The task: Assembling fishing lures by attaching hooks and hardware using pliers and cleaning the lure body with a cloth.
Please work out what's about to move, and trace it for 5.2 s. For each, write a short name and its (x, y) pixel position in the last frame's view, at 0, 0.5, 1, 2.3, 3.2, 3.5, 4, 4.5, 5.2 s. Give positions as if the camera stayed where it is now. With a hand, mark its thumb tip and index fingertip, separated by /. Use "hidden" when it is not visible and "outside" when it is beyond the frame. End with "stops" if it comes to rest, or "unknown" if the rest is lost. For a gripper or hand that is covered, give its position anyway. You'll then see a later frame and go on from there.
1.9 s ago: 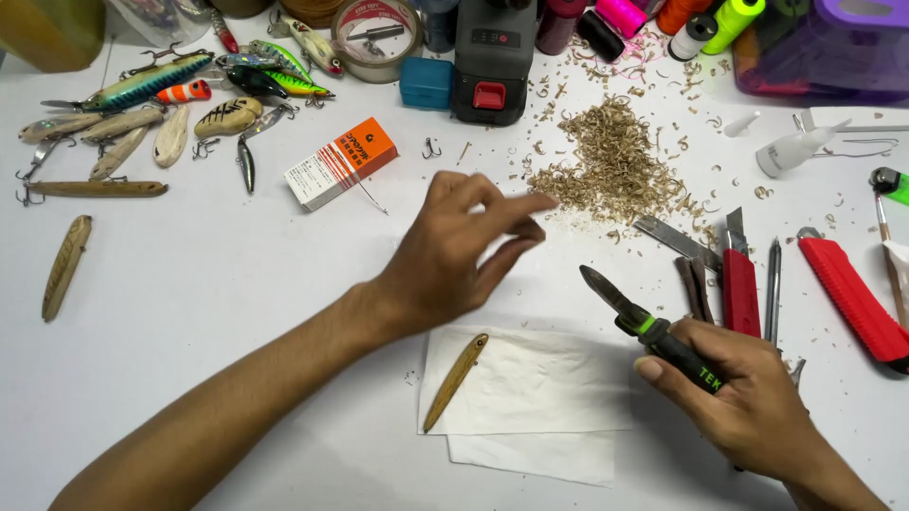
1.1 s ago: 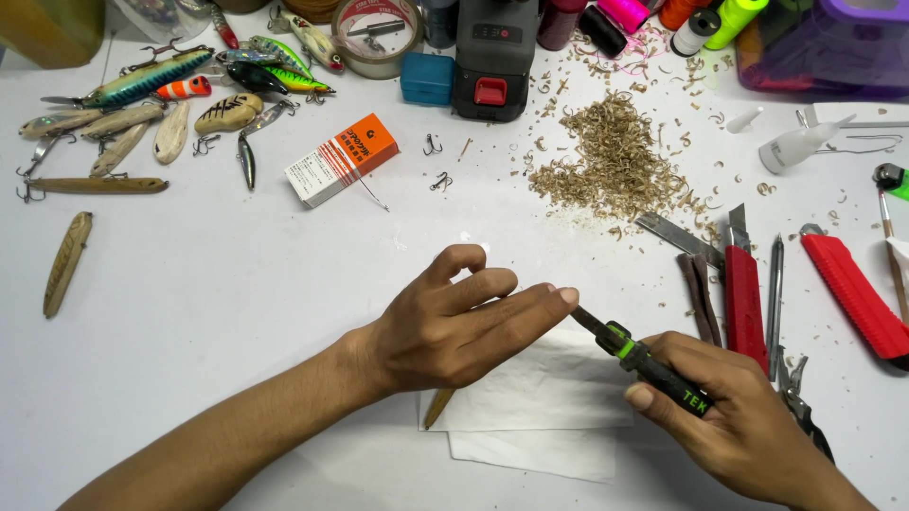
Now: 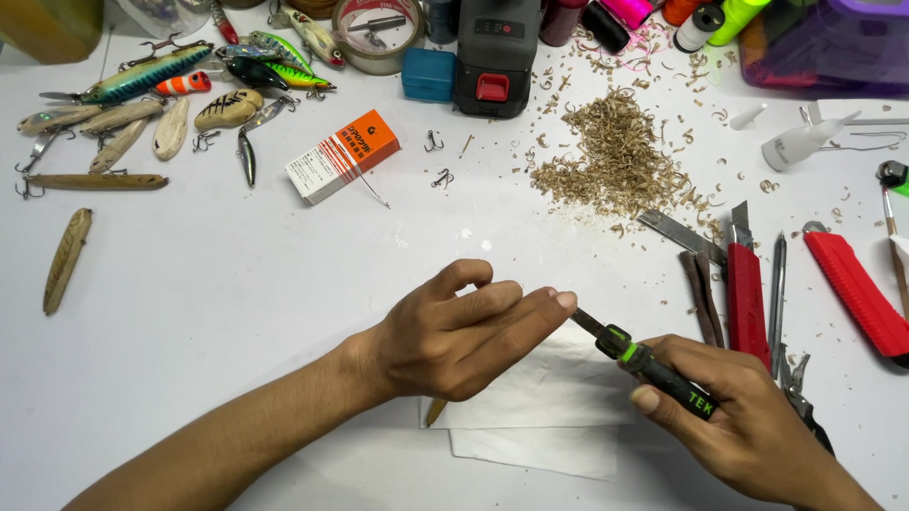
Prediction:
small metal wire eye pin: hidden hidden hidden hidden (573, 339) (567, 340) (559, 331) stops
left hand: (537, 324)/(563, 298) (526, 326)/(560, 297) (525, 326)/(560, 293) (534, 305)/(551, 282) (551, 335)/(536, 284) (554, 329)/(530, 289) (540, 319)/(524, 284) (542, 322)/(516, 282) (542, 322)/(516, 288)
right hand: (633, 391)/(652, 402) (634, 393)/(653, 404) (632, 397)/(652, 402) (618, 393)/(663, 369) (623, 384)/(657, 328) (615, 390)/(647, 330) (605, 379)/(685, 362) (610, 380)/(662, 387) (595, 401)/(639, 319)

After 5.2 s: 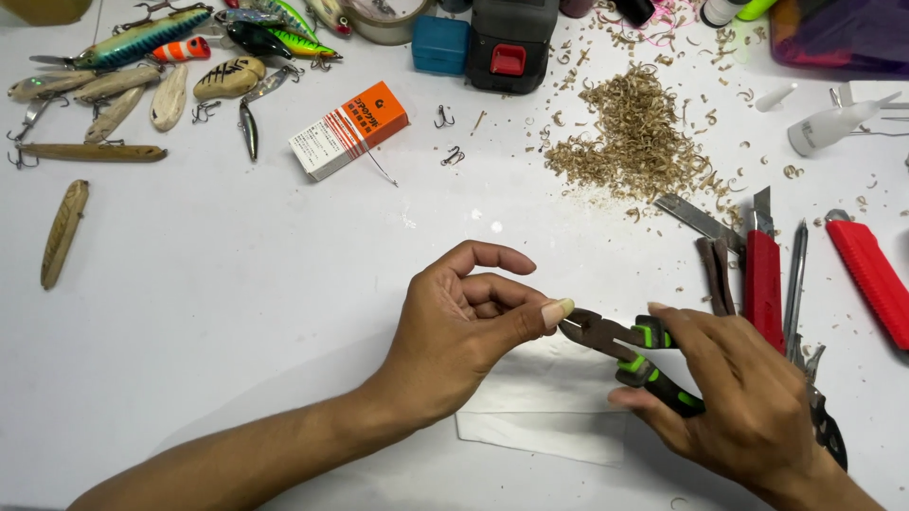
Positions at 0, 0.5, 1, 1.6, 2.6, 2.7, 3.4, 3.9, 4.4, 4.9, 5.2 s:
black and green cutting pliers: (641, 351) (646, 338) (643, 338) (643, 341) (614, 353) (614, 353) (608, 365) (612, 389) stops
slender wooden lure body: hidden hidden (488, 328) (481, 317) (470, 321) (469, 323) (481, 348) (491, 369) (485, 372) stops
small metal wire eye pin: (572, 322) (582, 304) (578, 305) (577, 308) (547, 324) (547, 324) (539, 344) (540, 372) stops
left hand: (561, 311)/(532, 275) (510, 344)/(480, 338) (497, 338)/(475, 338) (490, 323)/(476, 325) (472, 336)/(498, 313) (471, 339)/(503, 314) (499, 361)/(511, 346) (509, 384)/(516, 367) (510, 388)/(524, 368) (515, 392)/(531, 362) (512, 386)/(533, 361)
right hand: (609, 392)/(659, 309) (629, 369)/(675, 313) (624, 369)/(667, 315) (625, 372)/(663, 316) (603, 388)/(626, 325) (602, 387)/(625, 327) (598, 404)/(619, 336) (597, 432)/(623, 357) stops

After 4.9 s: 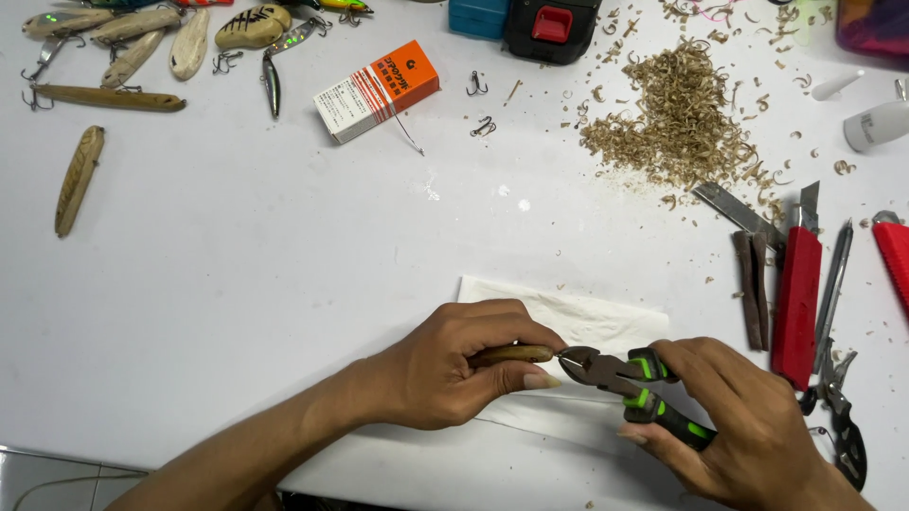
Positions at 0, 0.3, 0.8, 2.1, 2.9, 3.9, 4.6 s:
black and green cutting pliers: (642, 383) (641, 384) (638, 382) (634, 383) (639, 387) (639, 390) (649, 401)
slender wooden lure body: (504, 355) (506, 353) (507, 353) (509, 354) (513, 359) (517, 362) (529, 372)
small metal wire eye pin: (567, 361) (566, 360) (565, 360) (560, 361) (564, 366) (563, 369) (564, 379)
right hand: (625, 428)/(654, 348) (623, 429)/(651, 349) (621, 426)/(651, 348) (618, 426)/(647, 349) (620, 431)/(652, 355) (618, 432)/(654, 355) (616, 428)/(674, 374)

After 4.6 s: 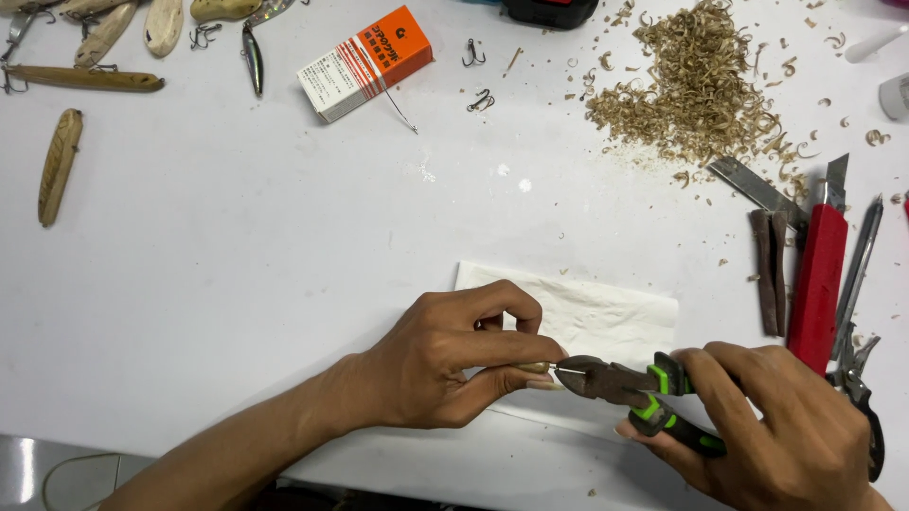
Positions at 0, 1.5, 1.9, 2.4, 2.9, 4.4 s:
black and green cutting pliers: (656, 393) (654, 390) (650, 389) (647, 389) (642, 391) (669, 411)
left hand: (541, 369)/(560, 355) (544, 369)/(557, 359) (544, 369)/(551, 358) (536, 361)/(542, 359) (533, 357)/(527, 362) (541, 374)/(547, 356)
right hand: (621, 422)/(684, 365) (622, 423)/(683, 359) (620, 416)/(679, 357) (615, 408)/(679, 356) (614, 420)/(671, 359) (649, 434)/(707, 375)

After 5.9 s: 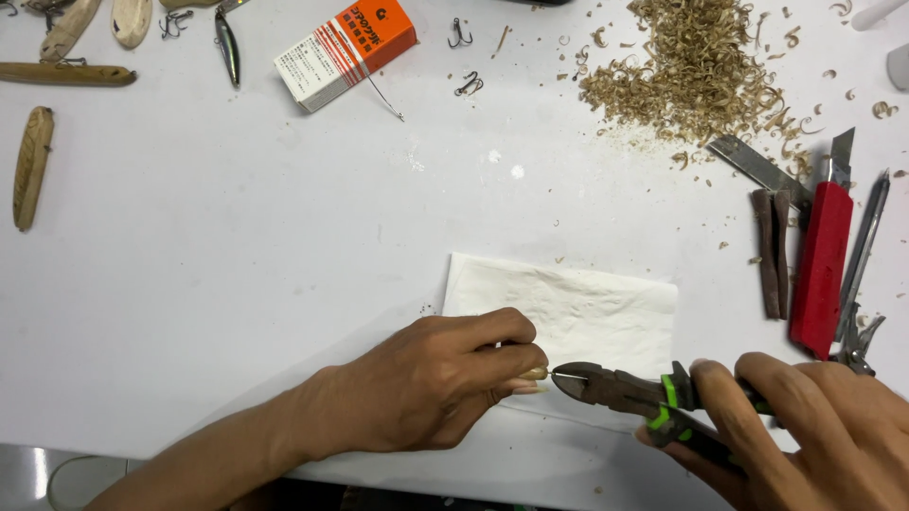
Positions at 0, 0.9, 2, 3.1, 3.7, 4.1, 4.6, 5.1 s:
left hand: (525, 379)/(526, 377) (526, 367)/(533, 360) (529, 380)/(536, 374) (518, 380)/(530, 388) (523, 381)/(523, 382) (514, 368)/(526, 369) (520, 374)/(511, 373) (524, 376)/(533, 369)
right hand: (650, 432)/(703, 368) (653, 433)/(699, 365) (657, 437)/(700, 369) (653, 440)/(701, 369) (653, 441)/(697, 369) (651, 440)/(698, 371) (647, 431)/(689, 366) (688, 432)/(732, 421)

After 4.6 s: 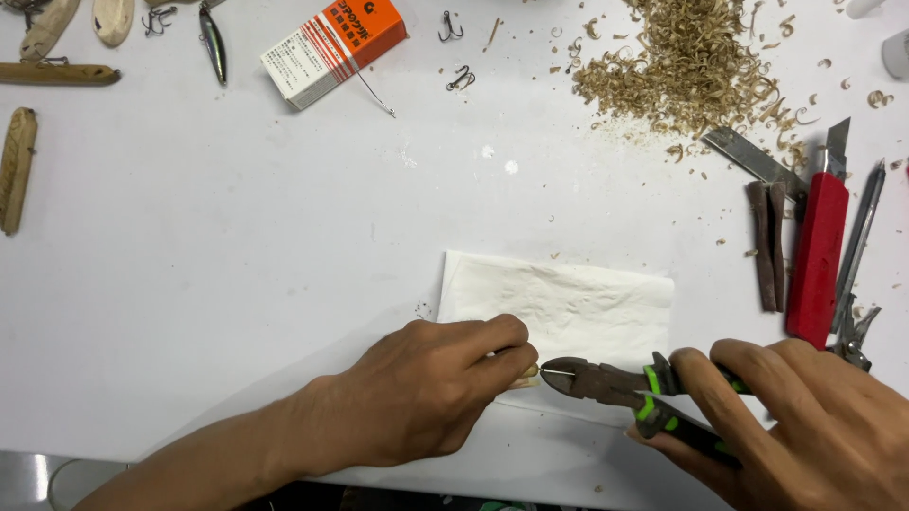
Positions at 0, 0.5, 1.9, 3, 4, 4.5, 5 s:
black and green cutting pliers: (652, 395) (665, 398) (668, 376) (666, 394) (659, 399) (678, 388) (680, 376)
slender wooden lure body: (528, 373) (526, 372) (516, 352) (525, 370) (522, 381) (509, 360) (504, 347)
small metal wire eye pin: (555, 370) (562, 372) (568, 352) (563, 369) (558, 381) (545, 358) (535, 350)
left hand: (515, 373)/(506, 372) (518, 376)/(527, 368) (524, 369)/(560, 333) (522, 375)/(544, 370) (516, 385)/(529, 393) (513, 376)/(549, 338) (498, 347)/(554, 343)
right hand: (644, 427)/(686, 362) (685, 428)/(729, 417) (658, 426)/(736, 426) (661, 409)/(749, 444) (684, 409)/(740, 441) (670, 413)/(760, 439) (666, 432)/(747, 426)

